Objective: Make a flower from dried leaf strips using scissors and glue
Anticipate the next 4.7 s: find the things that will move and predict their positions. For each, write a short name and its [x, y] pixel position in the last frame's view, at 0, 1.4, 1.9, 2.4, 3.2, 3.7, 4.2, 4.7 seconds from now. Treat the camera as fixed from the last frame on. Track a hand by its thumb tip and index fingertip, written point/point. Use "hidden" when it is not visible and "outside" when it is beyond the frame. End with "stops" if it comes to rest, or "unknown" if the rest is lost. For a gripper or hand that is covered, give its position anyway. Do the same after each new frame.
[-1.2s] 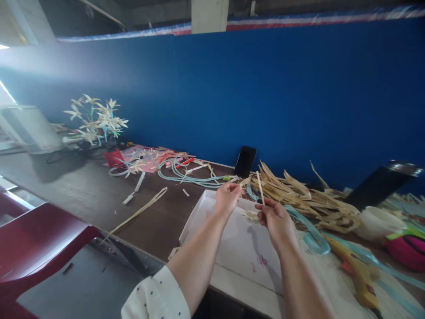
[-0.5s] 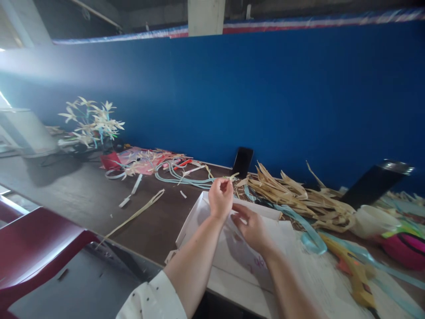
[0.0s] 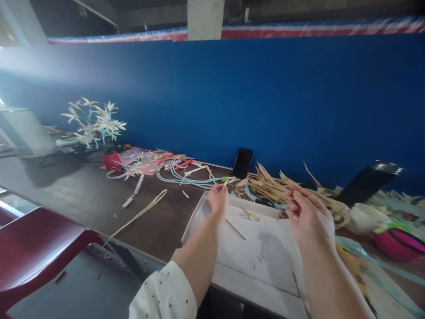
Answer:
black-handled scissors: hidden hidden hidden [280, 192] [267, 197] [268, 196] [265, 197] [258, 198]
short dried leaf strip: [227, 182] [237, 184] [240, 184] [242, 187] [253, 198] [255, 198] [253, 195] [250, 196]
left hand: [225, 188]/[224, 188] [236, 185]/[235, 187] [239, 187]/[238, 189] [241, 190]/[240, 191] [251, 198]/[250, 199] [251, 194]/[249, 197] stops
right hand: [290, 192]/[291, 186] [264, 205]/[266, 201] [268, 203]/[265, 198] [270, 186]/[271, 183] [260, 195]/[265, 190] [260, 197]/[263, 192] [258, 197]/[260, 193] [251, 200]/[253, 194]

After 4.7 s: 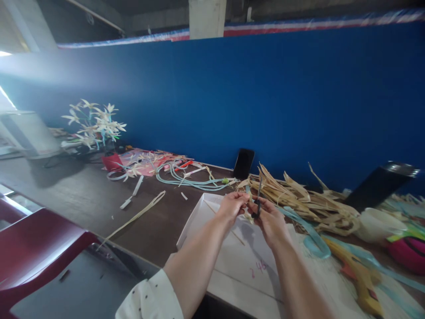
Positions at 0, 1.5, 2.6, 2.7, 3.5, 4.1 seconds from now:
black-handled scissors: [258, 201] [247, 206] [252, 204] [251, 204] [247, 207] [246, 207]
short dried leaf strip: [250, 198] [238, 187] [243, 185] [242, 185] [237, 185] [236, 185]
left hand: [251, 195]/[248, 198] [240, 187]/[239, 192] [244, 190]/[242, 190] [243, 188]/[241, 189] [238, 187]/[236, 187] [237, 187]/[235, 188]
right hand: [251, 204]/[253, 197] [240, 209]/[239, 204] [246, 205]/[248, 200] [245, 207]/[246, 201] [241, 210]/[240, 205] [240, 211]/[239, 205]

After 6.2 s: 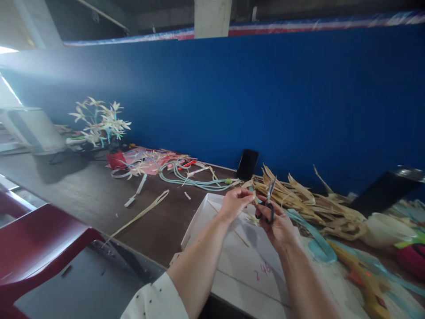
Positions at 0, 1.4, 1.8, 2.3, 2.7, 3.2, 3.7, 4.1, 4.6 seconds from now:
black-handled scissors: [268, 202] [269, 205] [268, 204] [257, 207] [258, 206] [255, 206] [253, 208] stops
short dried leaf strip: [256, 198] [261, 199] [259, 195] [249, 186] [249, 185] [246, 184] [244, 184] stops
left hand: [256, 196]/[253, 196] [262, 204]/[264, 204] [260, 202]/[258, 202] [251, 191]/[250, 193] [251, 193]/[250, 192] [247, 189]/[246, 189] [244, 187]/[243, 190] stops
right hand: [258, 207]/[260, 197] [264, 209]/[262, 205] [262, 207]/[262, 206] [248, 212]/[249, 202] [249, 210]/[250, 200] [247, 211]/[247, 201] [245, 213]/[245, 203] stops

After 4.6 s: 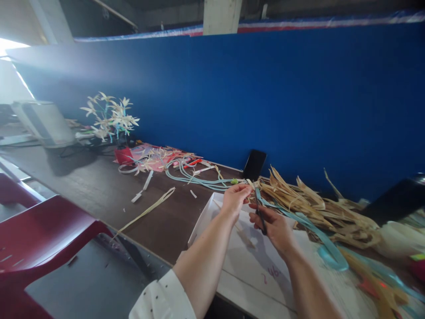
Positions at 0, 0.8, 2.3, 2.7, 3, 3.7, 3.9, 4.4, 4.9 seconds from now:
black-handled scissors: [260, 212] [260, 212] [269, 209] [288, 203] [289, 203] [290, 205] [289, 205] [286, 207] [284, 205]
short dried leaf strip: [251, 184] [251, 185] [258, 188] [267, 198] [272, 203] stops
left hand: [253, 188]/[251, 188] [253, 188]/[251, 189] [262, 193]/[257, 193] [268, 204]/[266, 199] [272, 210]/[269, 205] [272, 214]/[270, 208] [274, 213]/[268, 205] [271, 214]/[269, 209] [268, 213]/[269, 209]
right hand: [251, 214]/[250, 206] [252, 214]/[250, 206] [261, 206]/[265, 198] [276, 204]/[284, 194] [278, 205]/[284, 193] [278, 206]/[284, 193] [277, 206]/[283, 193] [274, 206]/[281, 195] [274, 206]/[279, 194]

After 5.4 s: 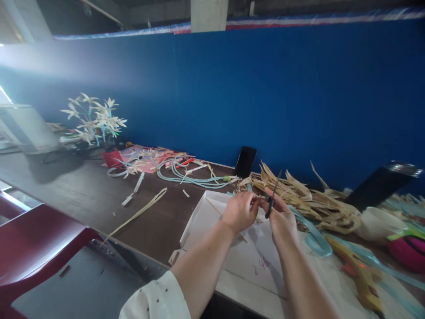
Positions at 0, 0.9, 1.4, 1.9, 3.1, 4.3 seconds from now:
black-handled scissors: [272, 198] [261, 200] [254, 205] [253, 205] [259, 203] [254, 207]
short dried leaf strip: [259, 198] [248, 191] [245, 187] [244, 186] [245, 183] [248, 187]
left hand: [257, 203]/[256, 202] [248, 192]/[248, 194] [245, 188]/[243, 193] [246, 188]/[243, 193] [247, 187]/[245, 193] [250, 193]/[252, 194]
right hand: [260, 200]/[268, 188] [252, 202]/[253, 196] [248, 210]/[243, 204] [247, 209]/[243, 203] [249, 205]/[249, 198] [249, 213]/[250, 203]

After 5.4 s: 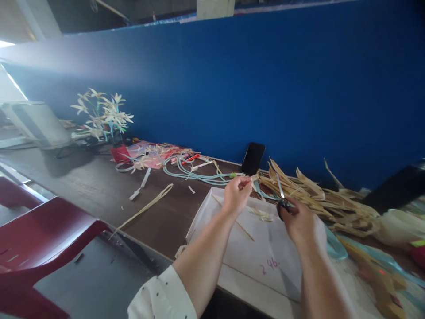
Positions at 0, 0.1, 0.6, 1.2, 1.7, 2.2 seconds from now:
black-handled scissors: [284, 200] [284, 202] [282, 209] stops
short dried leaf strip: [250, 179] [251, 179] [247, 191] stops
left hand: [252, 183]/[252, 183] [252, 185]/[252, 187] [248, 200]/[248, 202] stops
right hand: [281, 206]/[284, 199] [283, 208]/[286, 204] [281, 212]/[287, 209] [280, 214]/[284, 214] [280, 214]/[283, 214] [283, 216]/[284, 209]

